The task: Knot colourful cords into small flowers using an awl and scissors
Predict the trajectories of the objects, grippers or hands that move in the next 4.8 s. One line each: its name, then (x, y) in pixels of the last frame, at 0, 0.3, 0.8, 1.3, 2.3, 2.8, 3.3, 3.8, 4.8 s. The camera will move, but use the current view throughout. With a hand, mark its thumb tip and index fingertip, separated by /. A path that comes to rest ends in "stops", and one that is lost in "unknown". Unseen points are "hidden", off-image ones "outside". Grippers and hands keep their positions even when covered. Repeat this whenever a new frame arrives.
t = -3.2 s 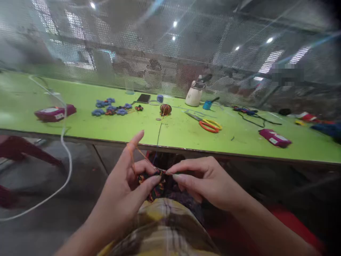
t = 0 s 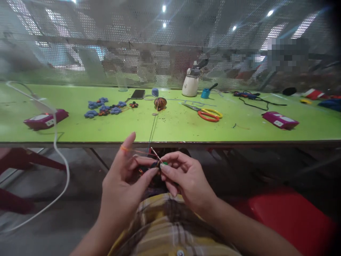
multicoloured cord flower: (151, 173) (149, 181) (143, 185) (145, 184) (148, 173) (148, 175) (149, 173) (151, 172) (149, 163)
green-handled awl: (163, 162) (168, 169) (169, 175) (166, 170) (158, 163) (159, 162) (157, 158) (155, 157) (159, 150)
left hand: (157, 170)/(134, 136) (155, 174)/(135, 135) (151, 179)/(140, 140) (154, 180)/(153, 157) (155, 176)/(147, 145) (157, 179)/(155, 152) (151, 177)/(153, 154) (152, 176)/(154, 153) (161, 170)/(155, 146)
right hand: (161, 167)/(160, 164) (170, 173)/(165, 171) (173, 178)/(165, 176) (166, 176)/(161, 175) (159, 165)/(156, 167) (150, 165)/(155, 172) (149, 162)/(157, 166) (151, 160)/(158, 167) (154, 151)/(161, 157)

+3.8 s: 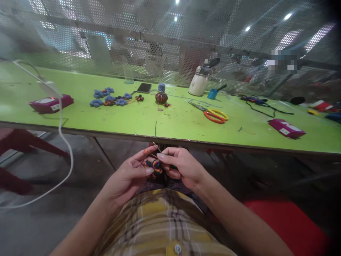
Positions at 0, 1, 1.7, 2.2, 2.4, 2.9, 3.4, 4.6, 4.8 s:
multicoloured cord flower: (155, 166) (154, 157) (158, 161) (162, 167) (161, 169) (157, 167) (160, 170) (185, 161) (182, 162)
green-handled awl: (160, 151) (165, 145) (169, 146) (166, 145) (164, 148) (162, 150) (170, 157) (188, 138) (184, 140)
left hand: (155, 170)/(158, 147) (166, 165)/(161, 141) (165, 169)/(161, 141) (157, 160)/(161, 144) (155, 164)/(159, 146) (153, 160)/(156, 145) (150, 152)/(161, 149) (113, 143)/(110, 137) unknown
right hand: (156, 155)/(162, 162) (161, 146)/(166, 152) (163, 143)/(167, 150) (163, 148)/(166, 155) (164, 146)/(163, 156) (161, 148)/(160, 155) (164, 148)/(161, 157) (189, 142)/(184, 150) (185, 144)/(181, 152)

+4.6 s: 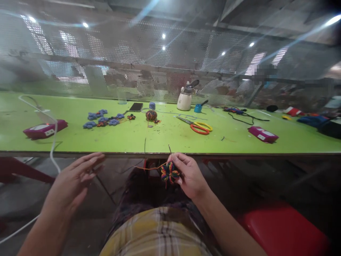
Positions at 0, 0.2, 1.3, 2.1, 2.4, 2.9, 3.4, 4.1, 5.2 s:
multicoloured cord flower: (170, 174) (167, 174) (150, 190) (142, 194) (134, 193) (137, 191) (134, 172) (140, 174) (140, 159)
green-handled awl: (171, 152) (168, 154) (160, 178) (175, 164) (177, 150) (198, 148) (202, 152) (191, 143) (184, 142)
right hand: (171, 155)/(169, 163) (169, 158)/(166, 165) (159, 179)/(157, 184) (175, 161)/(171, 164) (179, 148)/(176, 152) (195, 144)/(189, 148) (194, 137)/(186, 124) (185, 131)/(185, 115) (177, 135)/(180, 123)

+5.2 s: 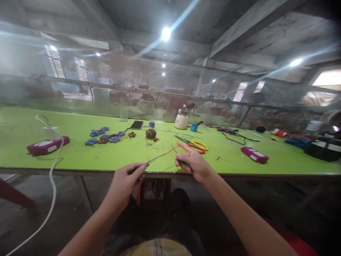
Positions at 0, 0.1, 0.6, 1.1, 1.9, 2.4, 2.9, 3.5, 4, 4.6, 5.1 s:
multicoloured cord flower: (141, 178) (141, 178) (146, 162) (149, 150) (141, 145) (143, 144) (130, 142) (135, 143) (125, 142) (124, 139) (118, 139)
green-handled awl: (182, 161) (182, 161) (179, 154) (176, 151) (173, 148) stops
ball of multicoloured cord: (151, 134) (151, 134) (151, 134) (151, 134) (151, 134) (151, 134) (148, 126) (156, 134) (184, 115) (171, 131) (166, 124)
left hand: (149, 165)/(148, 165) (149, 166)/(148, 166) (156, 168)/(154, 172) (159, 146)/(154, 152) (150, 138)/(146, 144) (150, 140)/(148, 141) (137, 132)/(138, 133) (146, 134)/(147, 138) (134, 133)/(134, 137) (135, 130)/(136, 134) (131, 129)/(132, 133)
right hand: (176, 155)/(178, 142) (176, 155)/(178, 142) (172, 148)/(172, 137) (168, 147)/(164, 133) (155, 126)/(157, 125) (147, 131)/(150, 130) (146, 130)/(144, 128) (156, 135)/(153, 135) (185, 109)/(180, 113) (169, 127)/(171, 124) (144, 145)/(142, 147)

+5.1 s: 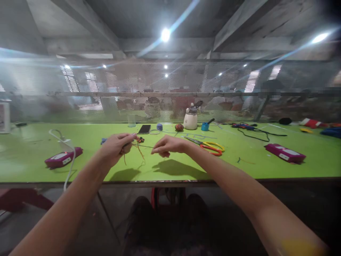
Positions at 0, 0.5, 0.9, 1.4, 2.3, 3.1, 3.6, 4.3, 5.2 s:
multicoloured cord flower: (126, 148) (118, 160) (130, 178) (129, 206) (133, 210) (126, 206) (130, 204) (129, 211) (148, 233)
left hand: (139, 135)/(140, 140) (121, 136)/(136, 144) (135, 149)/(142, 149) (141, 165)/(148, 163) (149, 173)/(154, 171) (131, 168)/(135, 163) (129, 176)/(133, 169) (132, 171)/(137, 169) (145, 224)/(146, 209)
right hand: (154, 152)/(152, 153) (183, 129)/(182, 130) (146, 183)/(127, 168) (160, 184)/(157, 190) (165, 149)/(165, 152) (178, 166)/(172, 164) (126, 221)/(132, 204) (135, 216)/(134, 214) (149, 222)/(151, 221)

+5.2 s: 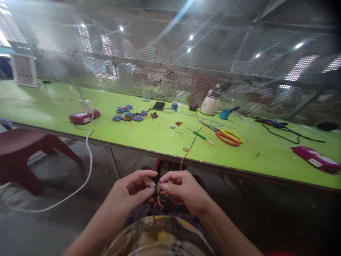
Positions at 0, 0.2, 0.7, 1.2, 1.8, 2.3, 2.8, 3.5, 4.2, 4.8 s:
multicoloured cord flower: (157, 195) (155, 193) (160, 190) (162, 191) (163, 193) (169, 197) (164, 196) (165, 185) (167, 198) (168, 197)
left hand: (156, 187)/(157, 176) (157, 191)/(157, 180) (159, 187)/(159, 181) (162, 185)/(162, 172) (163, 187)/(161, 179) (165, 193)/(161, 182) (158, 188)/(160, 179) (170, 189)/(171, 187) (170, 201)/(171, 204) (169, 199)/(168, 200)
right hand: (160, 187)/(161, 186) (157, 193)/(159, 192) (164, 186)/(163, 187) (169, 189)/(169, 189) (169, 188)/(167, 189) (172, 191)/(171, 189) (167, 189)/(167, 189) (175, 189)/(173, 186) (174, 195)/(175, 201) (176, 202)/(173, 200)

